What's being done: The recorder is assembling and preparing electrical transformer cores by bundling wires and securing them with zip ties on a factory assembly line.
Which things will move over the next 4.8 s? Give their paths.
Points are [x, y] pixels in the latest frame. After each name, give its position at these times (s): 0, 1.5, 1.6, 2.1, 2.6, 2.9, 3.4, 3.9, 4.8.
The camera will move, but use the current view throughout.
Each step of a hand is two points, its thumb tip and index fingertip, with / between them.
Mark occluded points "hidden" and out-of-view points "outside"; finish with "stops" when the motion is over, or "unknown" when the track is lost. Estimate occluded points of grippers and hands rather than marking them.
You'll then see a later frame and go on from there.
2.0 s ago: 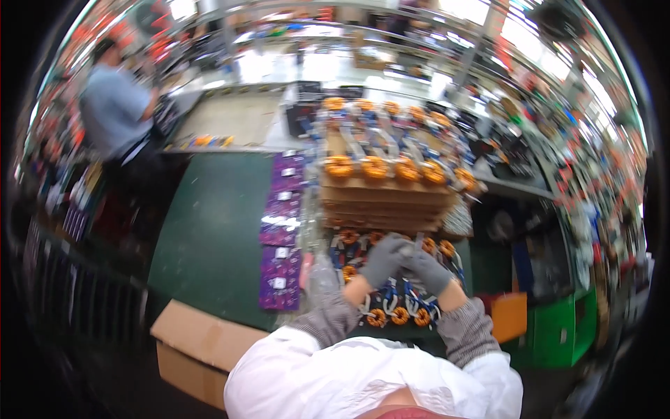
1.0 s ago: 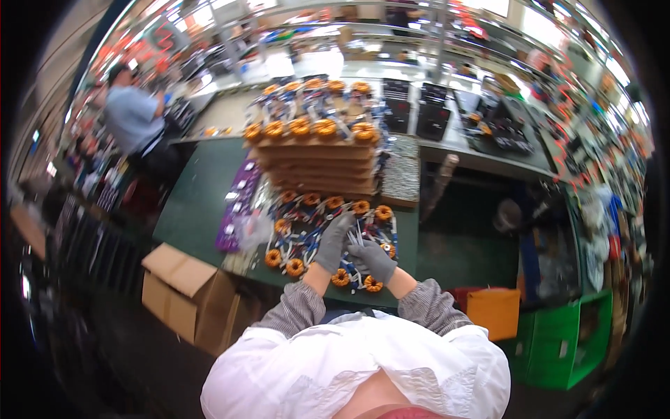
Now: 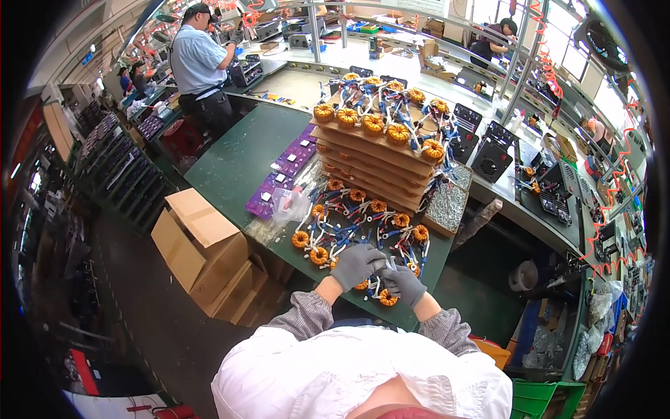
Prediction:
bunch of white zip ties: [390, 265] [448, 291] [446, 292] [437, 282] [416, 280] [430, 283] [441, 298] [442, 287] [434, 283]
left hand: [383, 263]/[383, 256] [405, 299]/[408, 287] [398, 299]/[401, 287] [398, 292]/[399, 286] [397, 298]/[403, 290] [405, 300]/[404, 288] [413, 299]/[415, 289] stops
right hand: [384, 272]/[384, 274] [441, 289]/[437, 294] [439, 291]/[435, 295] [424, 281]/[424, 282] [405, 285]/[408, 285] [417, 284]/[417, 286] [431, 301]/[431, 300] [430, 292]/[432, 293] [427, 289]/[430, 289]

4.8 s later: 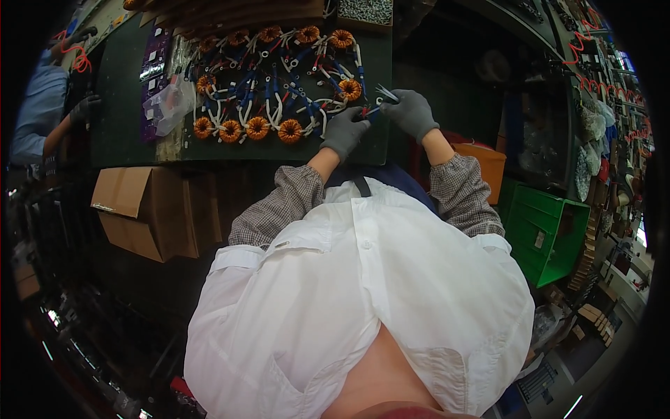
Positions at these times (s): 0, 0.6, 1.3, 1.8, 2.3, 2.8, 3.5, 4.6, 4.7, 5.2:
bunch of white zip ties: [388, 95] [375, 101] [373, 112] [379, 102] [385, 96] [388, 95] [358, 95] [323, 120] [323, 125] [326, 109]
left hand: [367, 123]/[361, 111] [366, 122]/[359, 108] [360, 124]/[351, 122] [360, 122]/[362, 122] [362, 119]/[362, 120] [364, 114]/[357, 107] [318, 123]/[314, 105] [308, 119]/[281, 103] [309, 119]/[279, 99] [309, 116]/[277, 99]
right hand: [381, 106]/[386, 104] [368, 111]/[371, 108] [364, 122]/[372, 115] [364, 108]/[367, 109] [370, 105]/[370, 105] [369, 107]/[370, 105] [358, 99]/[356, 99] [329, 124]/[328, 116] [329, 129]/[326, 118] [324, 114]/[326, 107]

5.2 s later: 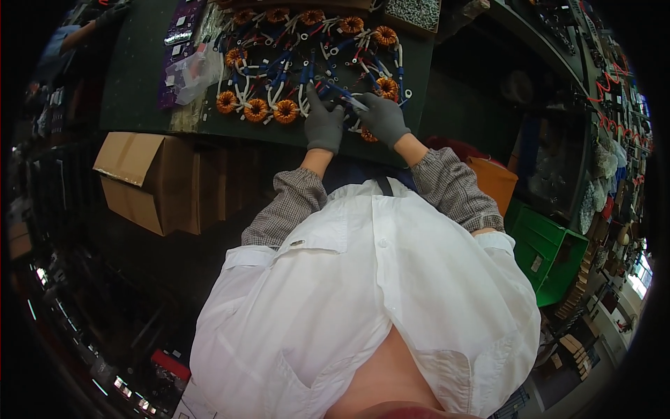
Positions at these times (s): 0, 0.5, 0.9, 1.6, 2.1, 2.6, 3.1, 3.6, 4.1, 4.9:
bunch of white zip ties: [357, 104] [381, 106] [367, 97] [365, 94] [358, 94] [368, 87] [368, 87] [369, 102] [334, 77] [310, 67]
left hand: [339, 108]/[308, 84] [349, 114]/[343, 101] [351, 114]/[342, 100] [349, 112]/[340, 100] [342, 112]/[335, 108] [345, 113]/[345, 108] [341, 110]/[343, 109] [355, 112]/[353, 96] [306, 98]/[303, 78] [310, 94]/[299, 88]
right hand: [355, 108]/[357, 101] [372, 112]/[373, 108] [356, 108]/[358, 105] [354, 106]/[359, 102] [348, 104]/[356, 100] [354, 95]/[353, 95] [356, 95]/[355, 96] [357, 112]/[355, 107] [335, 83]/[336, 77] [315, 78]/[323, 71]

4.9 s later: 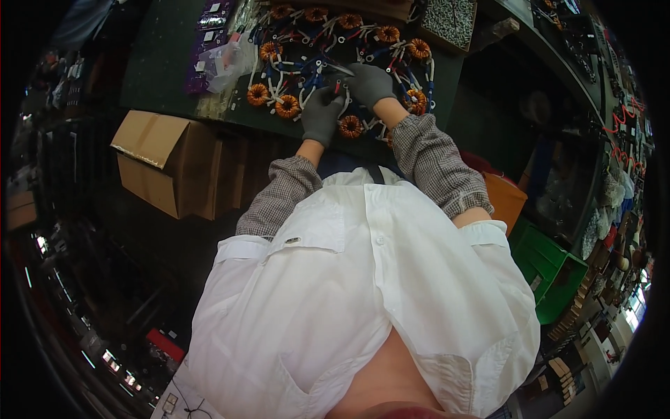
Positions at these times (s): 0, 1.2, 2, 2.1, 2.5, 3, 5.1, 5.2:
bunch of white zip ties: [342, 70] [369, 86] [377, 79] [378, 78] [370, 75] [371, 79] stops
left hand: [341, 98]/[330, 90] [348, 100]/[347, 91] [355, 100]/[354, 95] [355, 100]/[354, 96] [350, 97]/[349, 97] [348, 100]/[348, 100] [349, 104]/[353, 92] [347, 103]/[351, 91]
right hand: [347, 82]/[354, 76] [362, 92]/[364, 91] [365, 85]/[365, 87] [366, 85]/[366, 86] [359, 85]/[361, 87] [358, 87]/[358, 86] [354, 98]/[356, 93] [356, 92]/[359, 90]

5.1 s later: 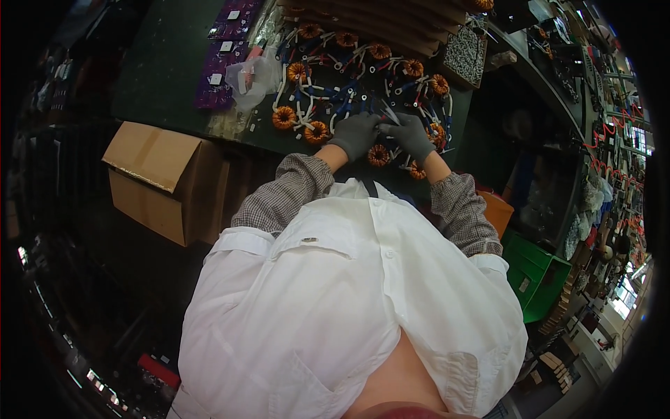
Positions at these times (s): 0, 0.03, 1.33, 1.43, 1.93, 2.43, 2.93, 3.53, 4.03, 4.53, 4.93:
bunch of white zip ties: [392, 115] [395, 113] [332, 94] [328, 94] [325, 94] [319, 97] [327, 100] [328, 107] [325, 98] [333, 90] [332, 89]
left hand: [374, 132]/[377, 120] [373, 132]/[376, 120] [319, 117]/[311, 104] [320, 114]/[310, 105] [320, 113]/[308, 104] [318, 113]/[309, 104] [311, 111]/[309, 105] [313, 114]/[312, 110] [311, 116]/[314, 120] [313, 115]/[314, 112] [314, 114]/[312, 112]
right hand: [381, 127]/[381, 123] [385, 123]/[384, 119] [324, 110]/[333, 108] [321, 109]/[330, 108] [318, 108]/[325, 106] [316, 107]/[323, 104] [324, 106]/[327, 101] [326, 111]/[328, 105] [315, 109]/[321, 105] [323, 101]/[324, 104] [321, 102]/[323, 104]

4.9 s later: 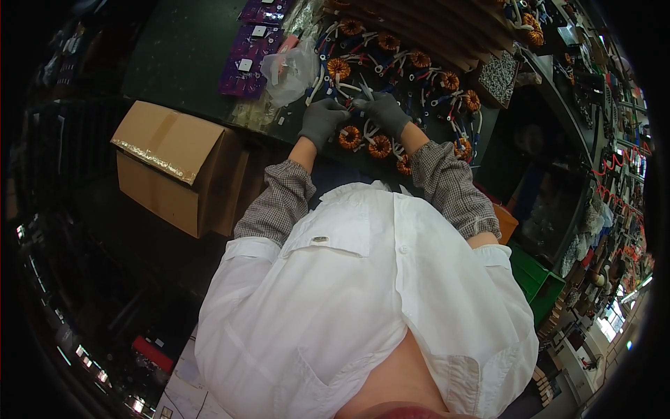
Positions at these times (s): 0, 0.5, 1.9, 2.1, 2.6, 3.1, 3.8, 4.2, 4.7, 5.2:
bunch of white zip ties: [366, 91] [371, 92] [379, 112] [378, 115] [396, 110] [396, 125] [394, 119] [402, 117] [402, 112] [387, 112]
left hand: [346, 114]/[344, 112] [352, 111]/[342, 95] [371, 127]/[367, 106] [370, 129]/[366, 109] [367, 131]/[364, 112] [375, 135]/[372, 121] [376, 133]/[373, 120] [372, 132]/[373, 119] stops
right hand: [354, 103]/[355, 104] [356, 99]/[356, 97] [384, 122]/[391, 121] [380, 128]/[389, 124] [391, 120]/[397, 120] [393, 135]/[394, 129] [389, 130]/[392, 125] [391, 126]/[391, 123] [393, 125]/[394, 121] [379, 124]/[384, 119]

